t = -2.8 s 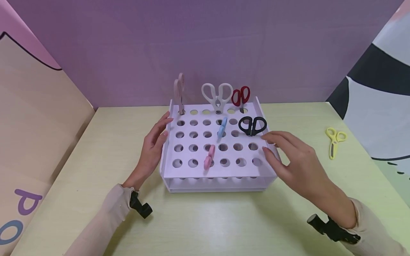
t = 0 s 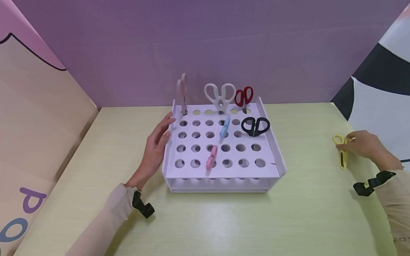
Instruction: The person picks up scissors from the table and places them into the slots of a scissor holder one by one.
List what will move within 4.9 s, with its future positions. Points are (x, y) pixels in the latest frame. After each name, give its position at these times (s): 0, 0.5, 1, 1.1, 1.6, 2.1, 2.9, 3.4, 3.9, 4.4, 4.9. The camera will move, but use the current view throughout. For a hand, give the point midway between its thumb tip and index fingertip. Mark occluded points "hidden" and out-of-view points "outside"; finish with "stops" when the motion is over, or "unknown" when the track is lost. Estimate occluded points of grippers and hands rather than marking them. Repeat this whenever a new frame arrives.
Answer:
yellow scissors: hidden hidden (337, 153) (338, 152) (340, 142) (338, 138) (336, 134) (334, 132) (330, 130) (315, 135) (292, 140)

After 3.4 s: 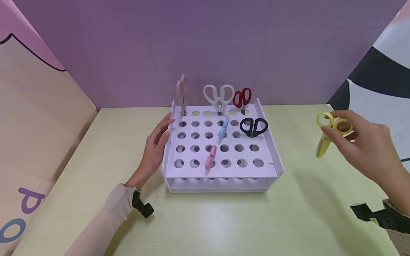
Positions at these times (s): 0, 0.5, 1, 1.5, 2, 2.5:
yellow scissors: (329, 132) (325, 131) (310, 136) (288, 140) (268, 146) hidden
right hand: (329, 125) (326, 125) (311, 130) (292, 137) (272, 141) unknown

